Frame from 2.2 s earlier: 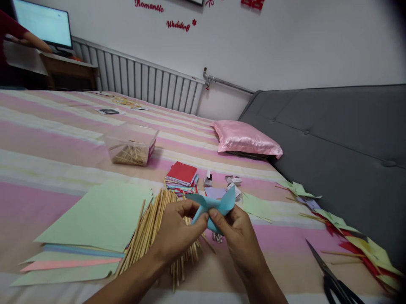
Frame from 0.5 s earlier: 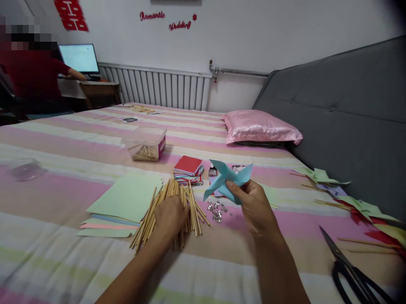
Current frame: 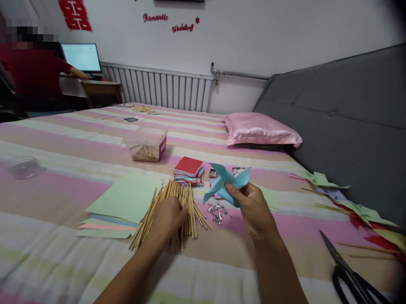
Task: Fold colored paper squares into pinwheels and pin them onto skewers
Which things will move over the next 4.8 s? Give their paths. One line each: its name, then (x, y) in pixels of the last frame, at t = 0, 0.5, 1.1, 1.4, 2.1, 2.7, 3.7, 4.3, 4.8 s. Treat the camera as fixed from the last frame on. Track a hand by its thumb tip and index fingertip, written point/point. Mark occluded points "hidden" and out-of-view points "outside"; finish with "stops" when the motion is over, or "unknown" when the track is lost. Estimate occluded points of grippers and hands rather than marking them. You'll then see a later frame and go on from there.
blue paper pinwheel: (226, 183) (231, 185) (210, 195) (207, 194) (208, 191) stops
wooden skewer: hidden (198, 171) (203, 181) (205, 185) stops
left hand: (183, 205)/(181, 212) (202, 175)/(200, 178) (195, 183)/(200, 185) (197, 187)/(200, 188) (193, 187)/(199, 187) (194, 186)/(198, 186) (192, 186)/(199, 185) (192, 185)/(199, 186) (193, 186)/(196, 192)
right hand: (227, 183)/(224, 183) (230, 185)/(229, 183) (219, 192)/(217, 190) (217, 194)/(215, 190) (217, 193)/(215, 190) (217, 193)/(214, 190) (218, 194)/(215, 190) (218, 194)/(216, 190) (220, 191)/(216, 189)

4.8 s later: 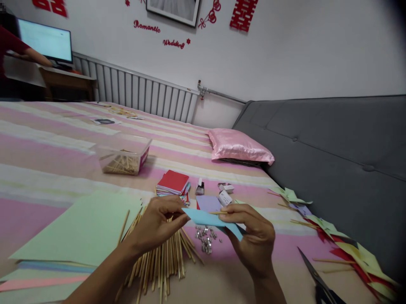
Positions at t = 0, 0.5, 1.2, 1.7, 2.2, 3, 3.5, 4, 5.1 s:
blue paper pinwheel: (211, 220) (211, 220) (223, 206) (218, 193) (217, 184) (219, 189) (222, 194) (227, 199) (217, 180)
wooden skewer: (204, 213) (201, 215) (198, 212) (196, 203) (195, 199) (195, 205) (198, 205) (203, 210) (198, 198)
left hand: (191, 214)/(192, 221) (193, 218)/(197, 219) (194, 213)/(197, 217) (192, 206)/(194, 214) (191, 205)/(194, 213) (190, 208)/(194, 216) (191, 211)/(196, 218) (197, 216)/(199, 225) (195, 206)/(198, 211)
right hand: (222, 221)/(221, 220) (224, 219)/(228, 215) (224, 207)/(228, 200) (242, 198)/(243, 194) (221, 204)/(225, 198) (230, 200)/(233, 193) (231, 201)/(229, 193) (230, 199)/(228, 201) (239, 193)/(233, 190)

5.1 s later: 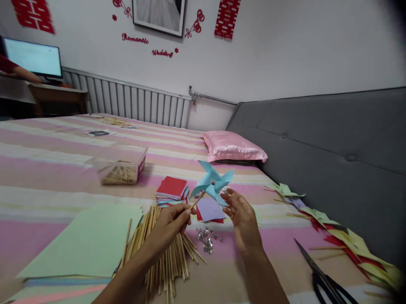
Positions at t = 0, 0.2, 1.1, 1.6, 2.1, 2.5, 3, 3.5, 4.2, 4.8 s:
blue paper pinwheel: (213, 183) (203, 175) (268, 238) (253, 223) (256, 216) (306, 221) (352, 234) (386, 244) (397, 261) outside
wooden skewer: (196, 202) (194, 204) (253, 262) (247, 257) (251, 252) (292, 258) (325, 251) (346, 247) (354, 263) (362, 276)
right hand: (233, 194)/(228, 191) (201, 211)/(201, 205) (254, 280)/(245, 269) (251, 286)/(241, 273) (255, 282)/(247, 272) (303, 289)/(277, 272) unknown

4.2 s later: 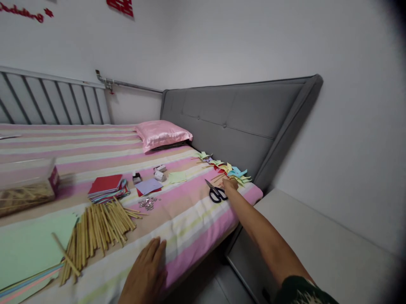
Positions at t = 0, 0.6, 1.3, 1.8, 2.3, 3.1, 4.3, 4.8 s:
left hand: (157, 267)/(165, 243) (130, 281)/(141, 253) outside outside unknown
right hand: (223, 175)/(225, 175) (175, 227)/(175, 214) (176, 233)/(177, 221) (176, 232)/(177, 221) (179, 224)/(178, 219) (179, 222)/(176, 217) (179, 180)/(185, 178) (177, 182)/(185, 178)

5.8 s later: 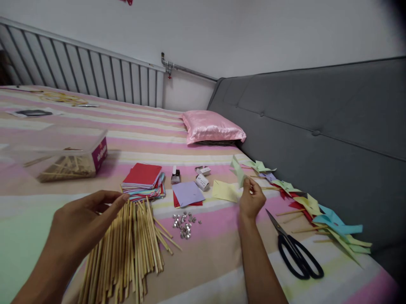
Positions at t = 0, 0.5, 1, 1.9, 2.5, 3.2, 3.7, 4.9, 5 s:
light green paper square: (238, 171) (173, 221) (174, 214) (167, 218) (169, 219) (173, 224) stops
left hand: (129, 197)/(125, 199) (141, 195)/(169, 207) (165, 218)/(172, 215) (151, 203)/(161, 203) (160, 213)/(167, 213) (170, 218)/(175, 227) (175, 225)/(175, 226) (174, 227)/(173, 218) (174, 227)/(173, 218)
right hand: (248, 180)/(246, 177) (192, 209)/(183, 203) (200, 203)/(192, 191) (185, 229)/(174, 231) (179, 229)/(178, 221) (178, 226)/(182, 228) (180, 225)/(184, 228) (181, 220)/(188, 192) (181, 217)/(188, 192)

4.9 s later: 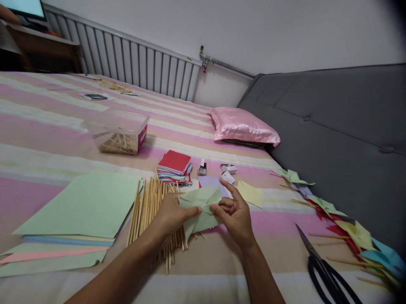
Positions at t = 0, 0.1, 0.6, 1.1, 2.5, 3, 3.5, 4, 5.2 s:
light green paper square: (200, 209) (200, 208) (192, 198) (193, 200) (198, 198) (198, 198) (204, 210) (204, 235) (202, 204)
left hand: (207, 209)/(204, 201) (207, 209)/(204, 201) (194, 195)/(192, 186) (195, 196)/(195, 188) (204, 199)/(200, 189) (203, 201)/(198, 193) (210, 208)/(209, 203) (207, 233)/(205, 237) (204, 203)/(204, 200)
right hand: (213, 205)/(220, 181) (213, 203)/(220, 181) (231, 200)/(233, 190) (203, 219)/(199, 214) (208, 205)/(208, 209) (207, 207)/(214, 191) (211, 212)/(209, 197) (211, 235)/(203, 209) (212, 207)/(210, 194)

